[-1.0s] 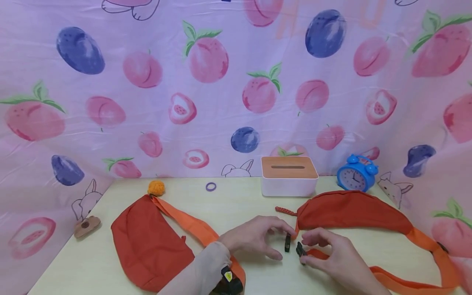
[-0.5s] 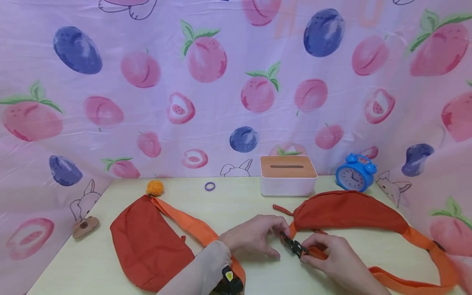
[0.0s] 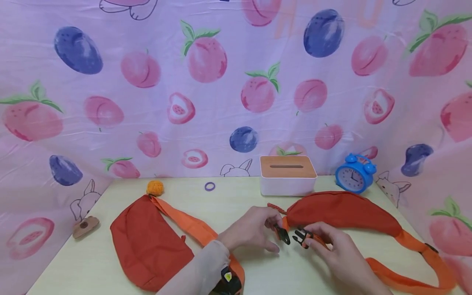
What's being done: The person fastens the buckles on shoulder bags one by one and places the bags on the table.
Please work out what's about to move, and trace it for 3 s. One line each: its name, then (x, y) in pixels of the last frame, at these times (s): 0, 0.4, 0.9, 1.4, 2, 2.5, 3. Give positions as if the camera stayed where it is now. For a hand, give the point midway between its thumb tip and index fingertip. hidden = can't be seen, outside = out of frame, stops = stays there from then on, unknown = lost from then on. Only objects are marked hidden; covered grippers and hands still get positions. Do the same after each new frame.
red-orange waist bag with black buckle: (344, 211) (333, 207) (328, 210) stops
left hand: (278, 232) (269, 215) (267, 209) (265, 210) (266, 211) (268, 213) (268, 216)
right hand: (298, 230) (301, 211) (301, 202) (293, 206) (288, 212) (284, 215) (283, 216)

